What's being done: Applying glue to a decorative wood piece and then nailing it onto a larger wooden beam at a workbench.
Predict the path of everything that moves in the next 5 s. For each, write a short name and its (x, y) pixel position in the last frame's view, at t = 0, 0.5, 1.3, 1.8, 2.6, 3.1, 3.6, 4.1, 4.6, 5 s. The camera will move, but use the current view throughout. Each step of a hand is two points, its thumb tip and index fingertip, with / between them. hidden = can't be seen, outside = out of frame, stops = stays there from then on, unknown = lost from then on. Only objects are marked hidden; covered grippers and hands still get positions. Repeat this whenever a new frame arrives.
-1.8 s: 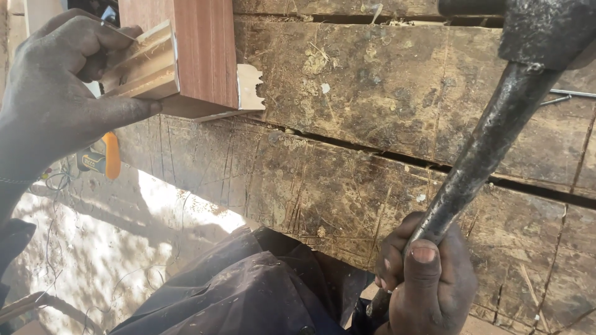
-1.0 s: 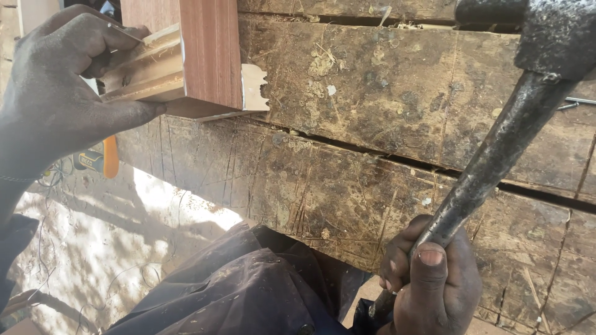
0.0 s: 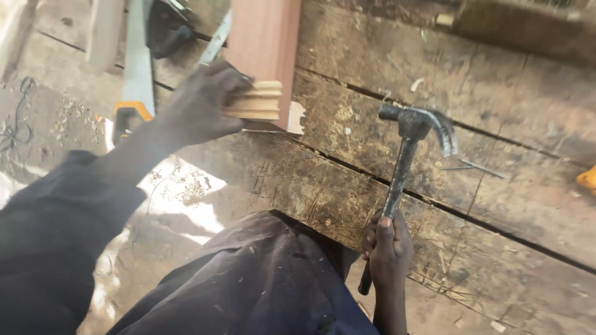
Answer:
black metal claw hammer: (400, 177) (345, 169) (312, 162) (267, 135) (272, 129) (317, 179) (338, 278) (313, 285) (290, 108) (289, 74)
light grooved decorative wood molding: (250, 100) (256, 92) (261, 95) (266, 96) (263, 94) (255, 94) (251, 95) (259, 94) (254, 89) (255, 91)
left hand: (240, 117)/(246, 92) (246, 117)/(256, 92) (244, 115)/(256, 88) (245, 110)/(262, 87) (246, 112)/(261, 86) (237, 101)/(251, 55) (228, 100)/(250, 54) (244, 111)/(259, 55) (238, 109)/(250, 49) (239, 112)/(253, 52)
right hand: (385, 216)/(372, 224) (346, 213)/(335, 223) (300, 214)/(293, 221) (260, 189)/(278, 200) (259, 188)/(282, 200) (248, 226)/(249, 228) (243, 245)/(275, 217) (217, 245)/(279, 181) (181, 198)/(237, 171) (245, 167)/(275, 176)

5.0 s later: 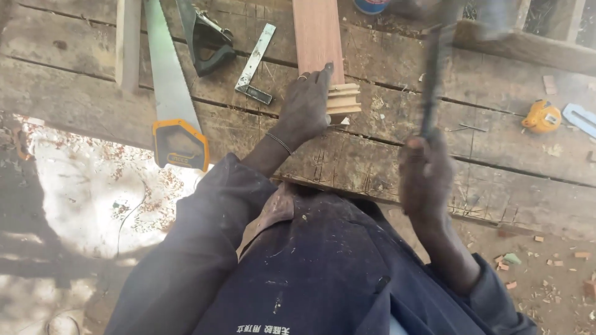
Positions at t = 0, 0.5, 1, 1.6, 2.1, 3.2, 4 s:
black metal claw hammer: (433, 84) (390, 124) (404, 153) (404, 153) (404, 153) (404, 153) (399, 154)
left hand: (321, 117)/(331, 71) (327, 117)/(338, 67) (328, 120)/(335, 74) (366, 151)/(361, 144) (350, 150)/(363, 158) (352, 160)/(349, 163) (318, 82)/(321, 83)
right hand: (415, 142)/(408, 150) (390, 155)/(381, 164) (433, 148)/(430, 148) (351, 151)/(351, 160) (347, 164)/(348, 165) (354, 166)/(356, 168) (398, 178)/(400, 170)

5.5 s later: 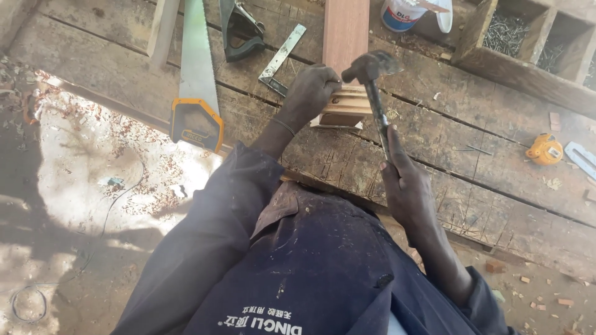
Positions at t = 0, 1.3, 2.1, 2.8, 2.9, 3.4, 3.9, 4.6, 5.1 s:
black metal claw hammer: (381, 119) (384, 126) (372, 111) (431, 76) (540, 112) (548, 121) (530, 111) (363, 111) (357, 116)
left hand: (337, 86)/(340, 84) (325, 112)/(328, 85) (326, 115)/(329, 86) (327, 115)/(332, 86) (327, 115)/(332, 86) (329, 114)/(328, 82) (330, 116)/(331, 84) (333, 115)/(331, 80) (340, 132)/(359, 144)
right hand: (388, 166)/(392, 122) (388, 171)/(396, 133) (380, 157)/(385, 115) (373, 156)/(374, 129) (373, 162)/(375, 131) (472, 149)/(462, 142) (370, 157)/(372, 137) (371, 159)/(371, 128) (344, 161)/(353, 153)

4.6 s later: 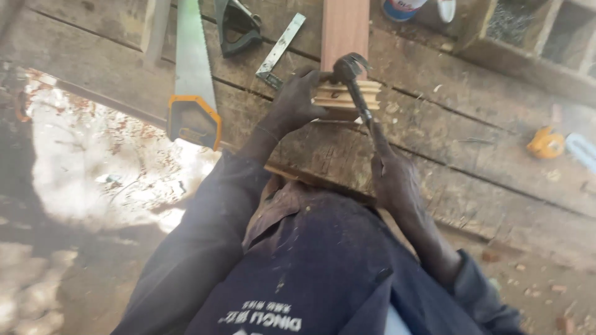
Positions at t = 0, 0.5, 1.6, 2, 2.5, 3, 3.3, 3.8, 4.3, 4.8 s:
black metal claw hammer: (366, 114) (359, 119) (404, 124) (405, 145) (404, 142) (396, 131) (399, 127) (487, 100) (488, 86) (498, 81)
left hand: (335, 117)/(333, 81) (343, 136)/(362, 146) (355, 117)/(356, 115) (355, 90)/(361, 87) (354, 94)/(361, 84) (353, 97)/(359, 79) (352, 97)/(357, 78) (325, 65)/(323, 44) (315, 73)/(319, 60) (316, 75)/(319, 60)
right hand: (374, 162)/(373, 130) (346, 165)/(355, 156) (395, 177)/(400, 165) (400, 194)/(407, 177) (403, 186)/(413, 158) (400, 180)/(407, 144) (401, 180)/(410, 142) (449, 170)/(491, 130) (446, 164)/(442, 157) (452, 156)/(477, 117)

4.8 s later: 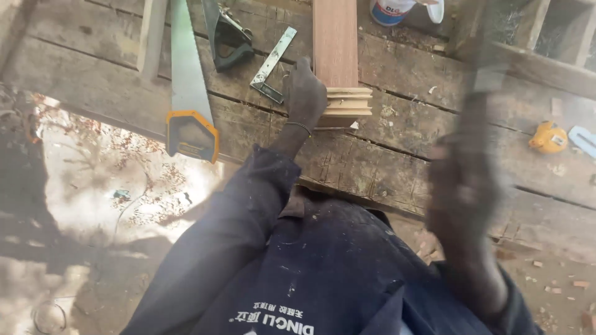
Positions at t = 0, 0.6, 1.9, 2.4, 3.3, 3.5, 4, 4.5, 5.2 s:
black metal claw hammer: (484, 79) (537, 128) (413, 169) stops
long steel nail: (481, 140) (481, 140) (481, 140) (481, 140) (473, 144) (458, 148) (415, 159) (365, 172) (348, 165)
left hand: (307, 78)/(310, 63) (305, 80)/(311, 63) (324, 68)/(322, 59) (441, 162)/(438, 155) outside/(566, 43) (511, 146)/(506, 149) (383, 173)/(382, 173) (352, 164)/(351, 166) (349, 166)/(348, 170)
right hand: (441, 156)/(464, 116) (444, 167)/(470, 167) (434, 171)/(431, 167) (492, 143)/(493, 143) (475, 153)/(478, 154) (465, 157)/(466, 157) (392, 173)/(395, 172) (379, 169)/(380, 156) (488, 137)/(490, 126)

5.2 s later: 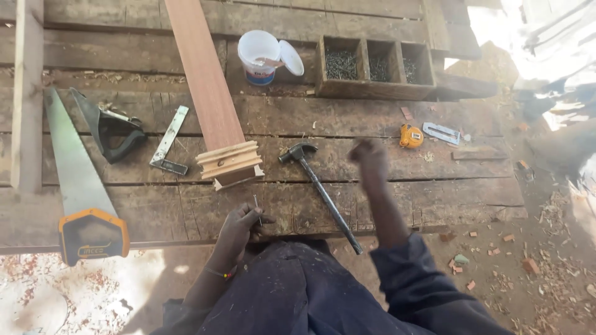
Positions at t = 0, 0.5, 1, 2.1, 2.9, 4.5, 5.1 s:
black metal claw hammer: (322, 193) (322, 193) (322, 196) (271, 173) (320, 130) (269, 175) (278, 167)
long steel nail: (257, 207) (234, 184) (210, 160) (220, 159) (220, 158) (220, 161) (222, 156)
left hand: (258, 208)/(260, 212) (233, 204)/(234, 202) (204, 163)/(201, 162) (214, 156)/(210, 162) (216, 152)/(209, 163) stops
right hand: (356, 148)/(354, 139) (331, 189)/(333, 186) (326, 215)/(328, 217) (288, 212)/(286, 179) (312, 182)/(314, 153) (285, 210)/(281, 180) (291, 209)/(291, 181)

